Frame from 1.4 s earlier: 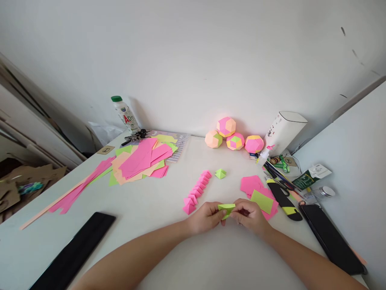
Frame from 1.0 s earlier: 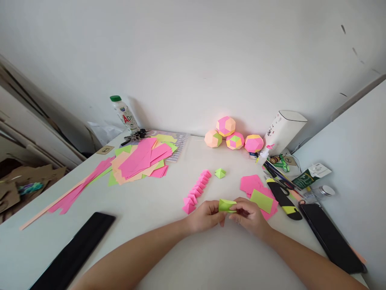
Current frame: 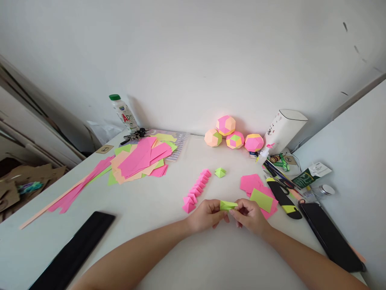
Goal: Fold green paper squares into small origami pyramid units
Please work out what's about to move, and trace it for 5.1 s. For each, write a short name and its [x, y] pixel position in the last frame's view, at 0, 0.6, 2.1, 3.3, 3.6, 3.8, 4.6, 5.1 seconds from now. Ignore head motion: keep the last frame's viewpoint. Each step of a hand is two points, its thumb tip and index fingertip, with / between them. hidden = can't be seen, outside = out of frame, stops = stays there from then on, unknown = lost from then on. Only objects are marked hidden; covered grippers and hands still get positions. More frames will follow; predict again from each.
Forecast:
creased green origami paper: [229, 205] [227, 204] [227, 205] [228, 203] [228, 202] [230, 204] [227, 215] [226, 211]
left hand: [229, 212]/[227, 218] [228, 209]/[228, 212] [227, 211]/[225, 215] [227, 205]/[215, 203] [226, 203]/[223, 203] [227, 206]/[228, 203] [229, 216]/[231, 210] [229, 215]/[232, 205]
right hand: [231, 209]/[238, 214] [230, 207]/[232, 213] [235, 212]/[238, 214] [233, 208]/[236, 214] [239, 209]/[238, 206] [235, 208]/[231, 206] [230, 213]/[238, 219] [230, 213]/[234, 218]

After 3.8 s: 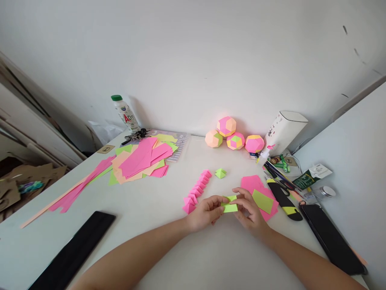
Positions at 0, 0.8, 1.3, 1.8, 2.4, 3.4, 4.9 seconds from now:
creased green origami paper: [230, 205] [228, 216] [226, 212] [227, 213] [227, 214] [229, 213] [228, 217]
left hand: [228, 207]/[229, 204] [230, 217]/[232, 211] [229, 216]/[233, 206] [228, 216]/[233, 217] [228, 216]/[231, 220] [227, 213]/[230, 213] [228, 213]/[225, 213]
right hand: [235, 209]/[231, 207] [230, 214]/[238, 221] [231, 214]/[234, 220] [231, 211]/[236, 214] [231, 210]/[232, 213] [237, 203]/[233, 211] [231, 212]/[227, 213]

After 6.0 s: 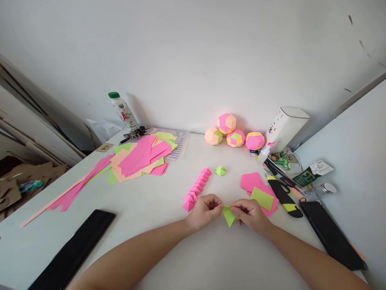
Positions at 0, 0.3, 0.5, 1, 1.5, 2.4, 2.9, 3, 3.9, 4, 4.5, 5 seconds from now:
left hand: [225, 207]/[221, 209] [221, 201]/[217, 205] [224, 204]/[221, 205] [225, 213]/[222, 214] [228, 211]/[224, 213] [225, 205]/[219, 207] [222, 198]/[217, 203] [221, 196]/[216, 202] [222, 201]/[222, 201] [223, 205]/[226, 201] [225, 215]/[232, 202] [225, 212]/[230, 200]
right hand: [231, 208]/[229, 213] [232, 207]/[229, 211] [231, 208]/[230, 212] [230, 211]/[230, 216] [232, 210]/[232, 215] [239, 201]/[240, 205] [236, 202]/[238, 207] [236, 201]/[239, 206] [233, 208]/[231, 208] [232, 209]/[230, 207] [232, 209]/[230, 208] [230, 213]/[231, 213]

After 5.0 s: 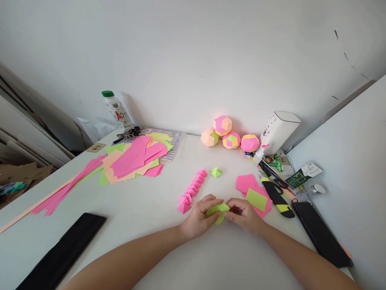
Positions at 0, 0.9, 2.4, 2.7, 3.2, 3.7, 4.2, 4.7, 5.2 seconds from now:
left hand: [220, 213]/[225, 202] [224, 215]/[226, 206] [224, 214]/[227, 220] [225, 214]/[226, 222] [225, 214]/[224, 222] [223, 214]/[224, 221] [221, 215]/[225, 219] [221, 213]/[224, 213] [222, 213]/[221, 216]

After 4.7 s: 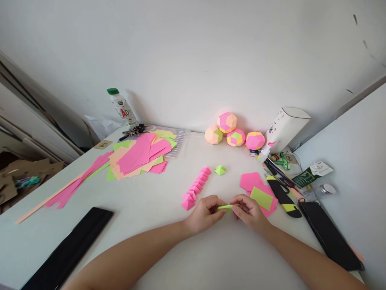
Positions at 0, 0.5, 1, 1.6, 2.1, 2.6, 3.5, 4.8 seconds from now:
left hand: [225, 211]/[228, 211] [226, 211]/[226, 214] [227, 211]/[226, 215] [227, 209]/[228, 214] [226, 211]/[223, 213] [225, 208]/[223, 209] [224, 204]/[219, 208] [224, 199]/[224, 198]
right hand: [232, 206]/[232, 206] [231, 209]/[230, 211] [231, 209]/[230, 212] [231, 209]/[230, 212] [229, 210]/[228, 214] [231, 209]/[231, 213] [236, 202]/[235, 204] [234, 201]/[231, 198]

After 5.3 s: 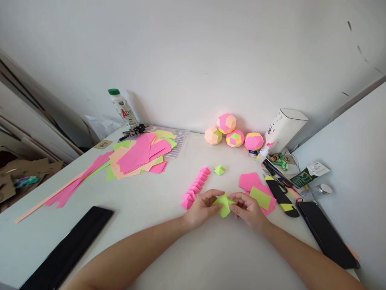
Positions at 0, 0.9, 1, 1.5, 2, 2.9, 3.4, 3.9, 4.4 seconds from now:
left hand: [224, 206]/[226, 195] [226, 210]/[227, 202] [226, 210]/[227, 203] [225, 208]/[224, 200] [228, 212]/[226, 204] [228, 212]/[227, 207] [228, 212]/[227, 208] [226, 209]/[225, 205] [225, 209]/[226, 203]
right hand: [230, 205]/[227, 198] [229, 207]/[226, 206] [229, 207]/[226, 206] [229, 208]/[225, 205] [228, 210]/[226, 210] [228, 210]/[226, 210] [227, 210]/[225, 211] [227, 215]/[224, 209] [229, 210]/[225, 210]

